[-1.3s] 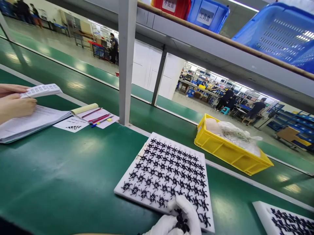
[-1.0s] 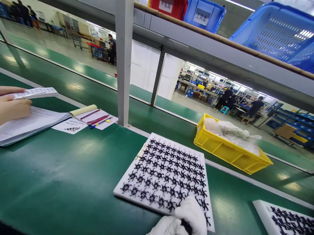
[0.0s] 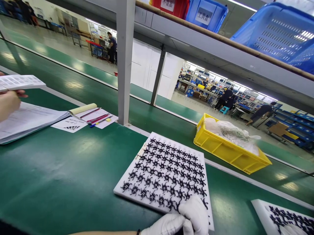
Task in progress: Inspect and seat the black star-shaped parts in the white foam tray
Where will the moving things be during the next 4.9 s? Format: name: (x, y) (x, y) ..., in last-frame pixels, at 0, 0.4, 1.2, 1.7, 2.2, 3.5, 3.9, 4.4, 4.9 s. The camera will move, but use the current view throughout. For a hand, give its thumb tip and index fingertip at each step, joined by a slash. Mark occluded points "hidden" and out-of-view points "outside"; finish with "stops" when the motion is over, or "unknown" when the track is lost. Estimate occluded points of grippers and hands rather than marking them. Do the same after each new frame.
bunch of black star-shaped parts: (181, 231) (181, 228) (183, 221) (182, 218) (179, 231) (184, 222) (183, 222) (185, 215) (181, 216)
left hand: (187, 211)/(189, 230) (187, 215)/(189, 232) (189, 218)/(193, 224) (188, 216)/(192, 228) (186, 211)/(192, 229) (188, 217)/(190, 228) (190, 217)/(193, 232) (178, 202)/(189, 220) (190, 221)/(190, 220)
right hand: (189, 223)/(183, 208) (186, 220)/(182, 206) (189, 213)/(185, 201) (190, 215)/(184, 203) (185, 224)/(181, 206) (190, 218)/(185, 203) (188, 214)/(184, 204) (185, 219)/(182, 204) (190, 212)/(184, 202)

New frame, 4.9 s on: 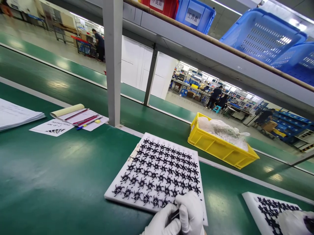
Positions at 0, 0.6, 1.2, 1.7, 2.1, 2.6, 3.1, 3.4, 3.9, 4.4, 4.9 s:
bunch of black star-shaped parts: (175, 215) (176, 220) (176, 225) (177, 228) (176, 224) (179, 216) (179, 221) (177, 222) (175, 224) (174, 224) (176, 229)
left hand: (184, 219)/(184, 219) (183, 214)/(182, 226) (178, 213)/(179, 230) (178, 217)/(180, 218) (185, 229)/(185, 230) (183, 226)/(182, 234) (180, 229)/outside (183, 234)/(183, 228) (185, 229)/(188, 231) (186, 223)/(190, 224) (182, 211)/(185, 222)
right hand: (184, 210)/(178, 200) (181, 215)/(176, 201) (184, 218)/(178, 207) (193, 213)/(183, 212) (221, 219)/(209, 207) (186, 221)/(176, 206) (185, 205)/(176, 204) (183, 209)/(174, 206) (182, 214)/(174, 209) (180, 214)/(174, 207) (183, 228)/(177, 206)

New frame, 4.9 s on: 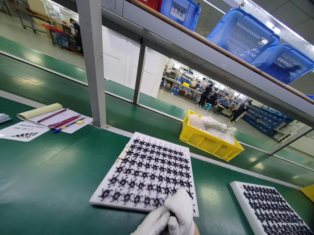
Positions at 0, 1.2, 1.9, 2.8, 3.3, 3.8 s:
bunch of black star-shaped parts: (167, 225) (168, 215) (172, 209) (183, 184) (177, 186) (175, 184)
left hand: (173, 207)/(176, 217) (169, 220)/(177, 202) (167, 224)/(170, 197) outside outside outside
right hand: (173, 223)/(167, 203) (171, 228)/(167, 198) (180, 206)/(173, 190) (176, 179)/(179, 177) (170, 182)/(174, 174) (170, 183)/(173, 172)

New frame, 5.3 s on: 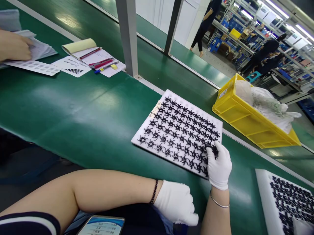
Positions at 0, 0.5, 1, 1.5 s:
bunch of black star-shaped parts: (215, 151) (208, 149) (208, 150) (211, 150)
right hand: (209, 148)/(214, 142) (208, 149)/(209, 140) (207, 149)/(208, 141) (206, 148)/(214, 139)

